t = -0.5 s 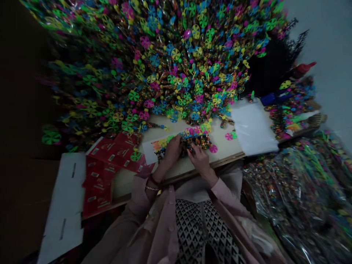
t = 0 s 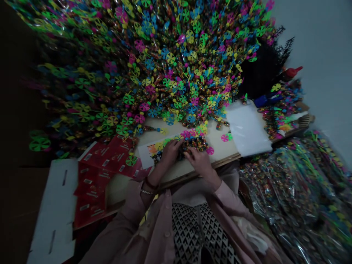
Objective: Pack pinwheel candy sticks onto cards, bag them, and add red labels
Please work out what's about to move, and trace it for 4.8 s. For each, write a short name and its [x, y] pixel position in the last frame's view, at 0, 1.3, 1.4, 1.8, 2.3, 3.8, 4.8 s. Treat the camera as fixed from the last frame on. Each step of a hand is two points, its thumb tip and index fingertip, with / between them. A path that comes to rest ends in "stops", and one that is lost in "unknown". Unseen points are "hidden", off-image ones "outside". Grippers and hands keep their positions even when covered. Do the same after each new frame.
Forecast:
left hand: [177, 147]/[184, 139] [184, 136]/[177, 126] [183, 136]/[179, 129] [179, 136]/[178, 134] [170, 150]/[172, 150] unknown
right hand: [187, 152]/[189, 148] [189, 156]/[192, 148] [189, 155]/[192, 148] [183, 154]/[183, 146] [178, 152]/[176, 142] [181, 151]/[182, 146] [169, 165]/[171, 155]

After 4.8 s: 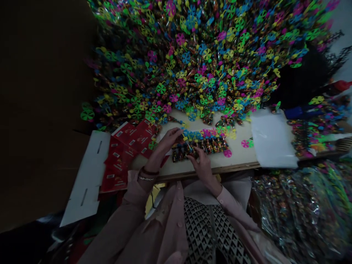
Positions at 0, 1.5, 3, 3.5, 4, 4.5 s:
blue pinwheel candy stick: [181, 136] [185, 148] [166, 147] [169, 150] [170, 149] hidden
left hand: [185, 130]/[183, 134] [192, 149]/[187, 148] [167, 145]/[167, 139] [170, 151]/[169, 142] [171, 151]/[170, 142] [179, 150]/[178, 142]
right hand: [190, 156]/[193, 147] [200, 169]/[199, 158] [186, 150]/[187, 142] [184, 152]/[184, 145] [187, 152]/[188, 145] [194, 152]/[192, 147]

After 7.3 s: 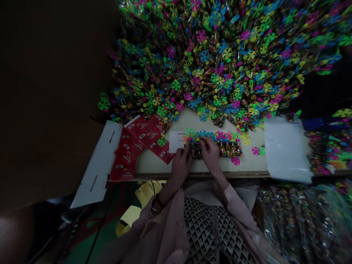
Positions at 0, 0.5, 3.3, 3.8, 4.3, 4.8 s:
row of pinwheel candy sticks: [217, 146] [220, 145] [252, 169] stops
clear plastic bag: hidden hidden [299, 151] [296, 149] [329, 215] [341, 249]
red label card: [163, 150] [163, 150] [200, 141] [165, 149] [170, 149] [170, 149]
left hand: [189, 156]/[189, 144] [189, 155]/[188, 145] [202, 133]/[199, 124] [161, 145]/[164, 142] [298, 211]/[305, 207] [310, 226]/[301, 234]
right hand: [202, 141]/[198, 136] [191, 148]/[184, 142] [288, 168]/[292, 166] [311, 159]/[304, 158] [327, 215]/[317, 219] outside

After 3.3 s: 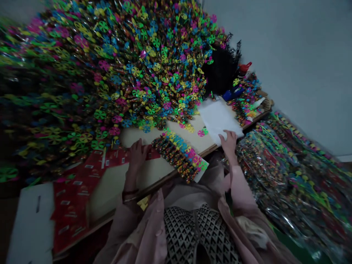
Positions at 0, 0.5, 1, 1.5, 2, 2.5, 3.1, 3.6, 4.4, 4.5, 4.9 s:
white backing card: [201, 168] [201, 168] [201, 168] [201, 168] [201, 168] [200, 171] [185, 186] stops
clear plastic bag: [220, 121] [218, 121] [223, 157] [226, 174] [207, 191] [203, 189] [190, 204] [186, 199] [180, 179] [181, 181] [183, 182]
red label card: [149, 153] [114, 180] [121, 177] stops
left hand: [147, 146]/[142, 139] [105, 179]/[110, 174] [218, 165]/[222, 159] [217, 171]/[222, 179] [202, 182]/[202, 190] [190, 200]/[192, 196] [172, 205]/[176, 206] [168, 203]/[173, 204] [166, 181]/[168, 188] [168, 183]/[170, 190] [167, 180]/[167, 186]
right hand: [221, 136]/[223, 134] [228, 123]/[227, 124] [219, 158]/[221, 163] [241, 159]/[240, 163] [226, 174]/[227, 184] [206, 168]/[206, 167] [204, 211]/[204, 210] [200, 183]/[200, 186] [189, 169]/[185, 170] [191, 170]/[187, 171] [192, 162]/[193, 166]

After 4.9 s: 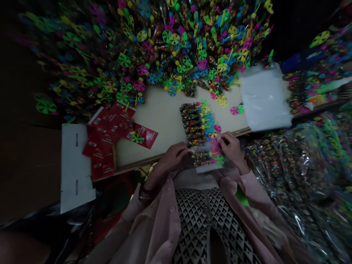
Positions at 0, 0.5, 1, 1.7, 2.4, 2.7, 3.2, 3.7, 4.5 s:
row of pinwheel candy sticks: [201, 133] [201, 133] [200, 131] [208, 104] [172, 109] [193, 128] [191, 120] [191, 120] [200, 116]
white backing card: [208, 166] [208, 166] [209, 163] [221, 34] [247, 74] [213, 116] [232, 120] [299, 76] [274, 74]
clear plastic bag: [206, 157] [204, 147] [203, 147] [208, 112] [197, 99] [201, 119] [192, 121] [205, 118] [205, 114]
left hand: [189, 151]/[187, 156] [186, 135]/[187, 140] [184, 138]/[184, 144] [177, 96]/[186, 94] [230, 81]/[228, 92] [249, 143]/[245, 141] [232, 104]/[227, 104] [240, 112]/[240, 112] [252, 107]/[248, 110]
right hand: [219, 139]/[220, 143] [220, 132]/[218, 135] [217, 128]/[216, 131] [242, 91]/[233, 94] [258, 43]/[244, 60] [248, 98]/[242, 101] [276, 123]/[275, 126] [328, 102]/[334, 102] [248, 108]/[244, 111]

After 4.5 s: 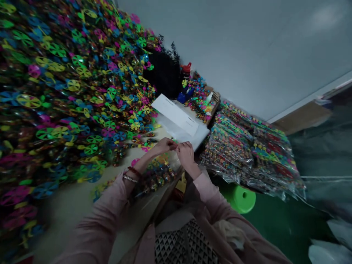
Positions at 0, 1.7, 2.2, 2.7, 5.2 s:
row of pinwheel candy sticks: [144, 182] [140, 179] [135, 183] [137, 211] [129, 206]
clear plastic bag: [146, 180] [142, 180] [139, 185] [138, 214] [129, 208]
right hand: [177, 148]/[176, 150] [166, 183]/[161, 177] [167, 186]/[165, 189] unknown

